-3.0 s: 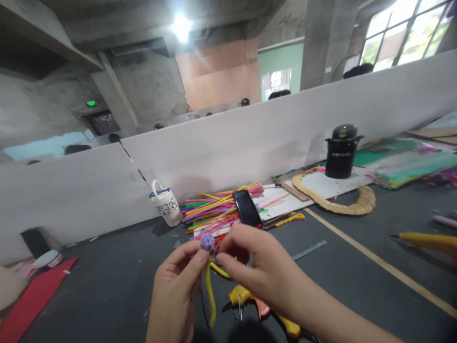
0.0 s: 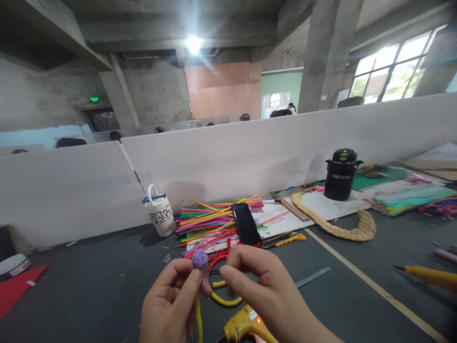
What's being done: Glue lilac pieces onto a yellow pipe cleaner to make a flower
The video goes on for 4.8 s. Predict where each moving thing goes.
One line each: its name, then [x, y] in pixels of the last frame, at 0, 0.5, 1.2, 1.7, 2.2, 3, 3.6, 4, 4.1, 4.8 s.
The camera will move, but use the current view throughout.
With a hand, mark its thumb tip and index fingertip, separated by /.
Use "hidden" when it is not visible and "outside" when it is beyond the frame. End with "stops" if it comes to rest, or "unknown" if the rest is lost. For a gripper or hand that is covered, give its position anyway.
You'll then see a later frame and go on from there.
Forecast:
lilac flower on yellow pipe cleaner stem: [200, 259] [208, 265] [213, 269] [214, 272] [203, 260] [206, 263] [205, 260] [206, 260] stops
left hand: [202, 268]/[197, 273] [216, 272]/[209, 278] unknown
right hand: [224, 265]/[244, 289] [218, 286]/[213, 253] [221, 285]/[217, 251] [224, 288]/[217, 253] [234, 262]/[236, 285] [216, 276]/[215, 277] [217, 271]/[210, 272] [220, 279]/[209, 283] [220, 273]/[211, 276] [217, 270]/[213, 282]

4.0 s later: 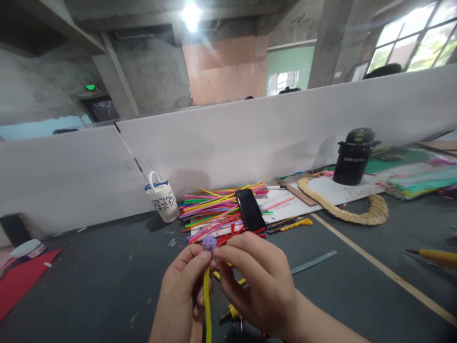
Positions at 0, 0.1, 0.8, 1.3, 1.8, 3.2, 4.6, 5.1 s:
lilac flower on yellow pipe cleaner stem: [209, 244] [209, 245] [212, 246] [201, 240] [170, 224] [196, 258] outside outside
left hand: [214, 255]/[206, 264] [214, 252]/[207, 265] [215, 254]/[209, 264] [207, 248]/[200, 253] [177, 226]/[179, 235] [196, 263]/[196, 270] outside [189, 322]/outside
right hand: [224, 263]/[213, 266] [224, 257]/[214, 260] [221, 254]/[217, 266] [239, 247]/[242, 273] [234, 211]/[255, 246] [195, 291]/[197, 284] outside outside

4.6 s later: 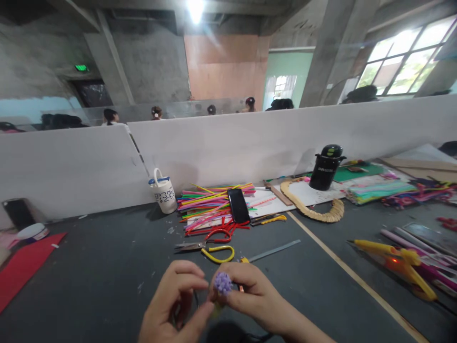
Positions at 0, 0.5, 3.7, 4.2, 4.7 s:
lilac flower on yellow pipe cleaner stem: [224, 284] [219, 305] [207, 275] [208, 274] [211, 272]
left hand: [208, 294]/[207, 295] [196, 271]/[198, 290] [201, 283]/[211, 279] [202, 279]/[212, 278] [220, 273]/[215, 289]
right hand: [217, 293]/[212, 309] [218, 300]/[213, 315] [229, 277]/[212, 274] [230, 279]/[212, 275] [236, 269]/[221, 267]

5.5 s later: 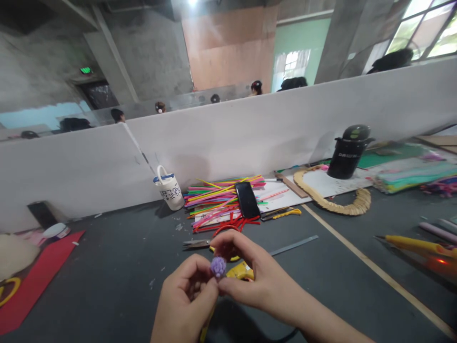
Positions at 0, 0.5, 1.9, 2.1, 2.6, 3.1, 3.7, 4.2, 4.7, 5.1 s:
lilac flower on yellow pipe cleaner stem: [218, 268] [208, 250] [209, 248] [210, 248] [210, 246] [209, 248] [206, 237] [220, 223] [219, 229] [225, 232]
left hand: [223, 277]/[216, 285] [218, 257]/[215, 265] [217, 253]/[208, 235] [217, 254]/[206, 238] [220, 260]/[215, 245] [221, 255]/[218, 255] [215, 247]/[217, 253] [203, 249]/[202, 239] [197, 251]/[194, 240] [200, 262]/[197, 255]
right hand: [223, 286]/[213, 251] [228, 254]/[234, 263] [219, 268]/[223, 273] [219, 268]/[223, 274] [218, 266]/[222, 272] [213, 263]/[217, 268] [210, 269]/[207, 269] [217, 263]/[210, 257] [218, 268]/[212, 263] [221, 266]/[220, 279]

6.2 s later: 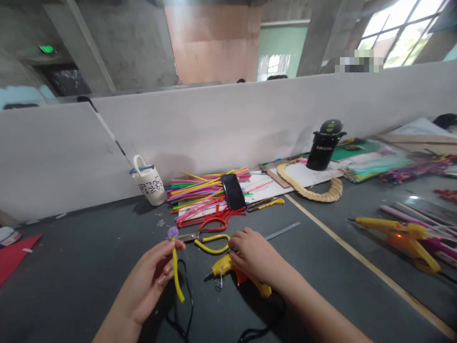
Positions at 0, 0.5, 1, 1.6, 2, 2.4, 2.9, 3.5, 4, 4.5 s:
lilac flower on yellow pipe cleaner stem: [173, 233] [177, 238] [173, 232] [192, 244] [194, 245] [194, 245] [197, 259] [188, 321] [199, 262] [190, 219]
yellow-handled scissors: [199, 240] [199, 240] [199, 227] [199, 240] stops
yellow hot glue gun with glue stick: [232, 265] [240, 277] stops
left hand: [177, 244]/[181, 247] [181, 247]/[183, 249] [174, 244]/[177, 245] [195, 251]/[198, 256] [199, 252]/[204, 259] [199, 252]/[207, 263] [205, 270]/[214, 285] [201, 342]/[208, 342] [210, 280]/[216, 276] [194, 227]/[198, 228]
right hand: [229, 260]/[224, 257] [239, 252]/[235, 249] [211, 219]/[208, 212] [241, 248]/[241, 241] [227, 245]/[227, 238] [252, 244]/[249, 241] [273, 271]/[269, 268] outside [200, 304]/[199, 299] [196, 246]/[194, 252]

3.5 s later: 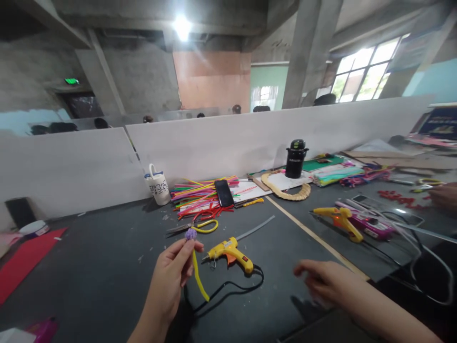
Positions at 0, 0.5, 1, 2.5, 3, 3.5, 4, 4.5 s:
lilac flower on yellow pipe cleaner stem: [191, 235] [197, 215] [192, 195] [189, 202] [197, 215] [196, 204] [200, 204] [202, 206]
left hand: [197, 239]/[201, 250] [202, 217]/[206, 223] [194, 194]/[197, 200] [196, 199]/[192, 200] unknown
right hand: [305, 283]/[294, 279] [197, 232]/[196, 238] [195, 209]/[194, 215] [193, 216]/[195, 220] [195, 215]/[199, 223] [196, 206]/[199, 216] [198, 205]/[197, 210] [202, 206]/[199, 209]

